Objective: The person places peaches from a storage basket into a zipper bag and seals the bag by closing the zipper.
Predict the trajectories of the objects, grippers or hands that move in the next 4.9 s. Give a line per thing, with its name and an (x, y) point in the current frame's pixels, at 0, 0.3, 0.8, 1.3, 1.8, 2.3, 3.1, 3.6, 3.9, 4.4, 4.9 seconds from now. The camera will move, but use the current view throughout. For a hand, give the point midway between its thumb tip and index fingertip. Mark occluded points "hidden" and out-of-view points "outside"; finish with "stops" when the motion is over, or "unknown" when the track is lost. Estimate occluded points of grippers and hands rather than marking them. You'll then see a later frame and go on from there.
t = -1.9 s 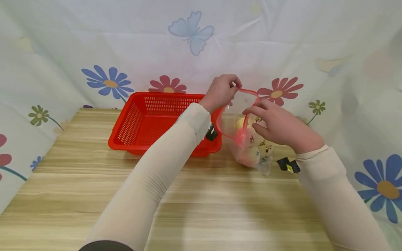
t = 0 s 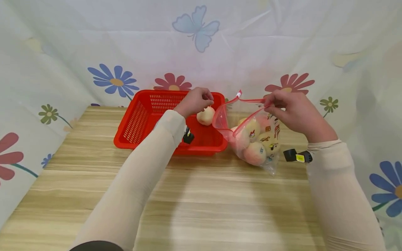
pale yellow and pink peach: (205, 116) (205, 116) (206, 115) (206, 115) (204, 115) (201, 114) (197, 112) (199, 111) (202, 110) (209, 111) (218, 114)
left hand: (210, 104) (208, 105) (209, 109) (212, 114) (210, 114) (206, 112) (201, 108) (202, 107) (203, 106) (209, 107) (218, 110)
right hand: (261, 110) (261, 111) (260, 112) (260, 112) (259, 113) (259, 113) (256, 112) stops

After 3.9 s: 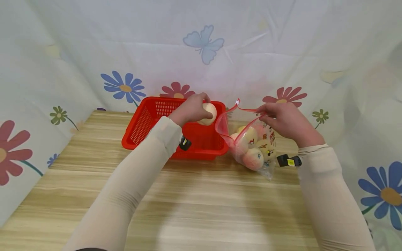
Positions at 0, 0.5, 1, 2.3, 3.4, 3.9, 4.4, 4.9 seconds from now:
clear printed zipper bag with red zip: (251, 139) (250, 139) (251, 139) (251, 139) (246, 132) (245, 136) (261, 138) (272, 142)
pale yellow and pink peach: (207, 114) (214, 114) (221, 118) (237, 124) (237, 124) (239, 127) (243, 127) (247, 133)
left hand: (207, 111) (213, 112) (221, 115) (231, 107) (230, 106) (225, 109) (230, 107) (237, 106)
right hand: (253, 117) (253, 117) (253, 118) (252, 118) (228, 151) (243, 153) (284, 144) (319, 132)

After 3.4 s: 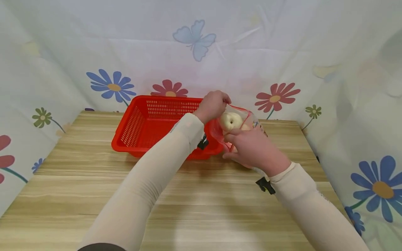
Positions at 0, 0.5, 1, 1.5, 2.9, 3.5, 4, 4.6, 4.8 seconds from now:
clear printed zipper bag with red zip: (241, 131) (239, 134) (256, 137) (267, 141) (260, 136) (256, 137) stops
pale yellow and pink peach: (231, 122) (233, 125) (237, 126) (241, 132) stops
right hand: (222, 151) (238, 153) (278, 143) (313, 130) (273, 105) (232, 101) (229, 102) (234, 105) (235, 105)

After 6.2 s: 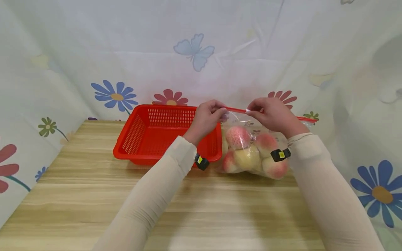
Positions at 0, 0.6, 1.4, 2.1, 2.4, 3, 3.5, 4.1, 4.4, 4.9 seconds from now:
right hand: (243, 114) (248, 116) (257, 118) (265, 120) (267, 120) (273, 122) (279, 123) (287, 124) (290, 125) (295, 125)

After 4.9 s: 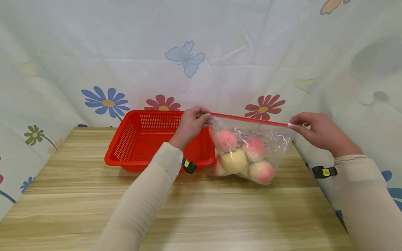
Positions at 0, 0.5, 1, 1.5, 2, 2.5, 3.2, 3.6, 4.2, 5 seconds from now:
clear printed zipper bag with red zip: (248, 148) (248, 147) (248, 147) (246, 150) (236, 153) (233, 154) (231, 154) (233, 153) (241, 153) (253, 175)
pale yellow and pink peach: (225, 141) (225, 141) (226, 138) (227, 135) (231, 134) (230, 134) (229, 135) hidden hidden hidden
left hand: (207, 115) (208, 114) (211, 109) (218, 104) (227, 102) (227, 104) (225, 107) (224, 157) (222, 145) (230, 133)
right hand: (283, 128) (288, 129) (291, 133) (286, 150) (261, 173) (243, 140) (229, 124) (231, 122) (256, 123) (273, 141)

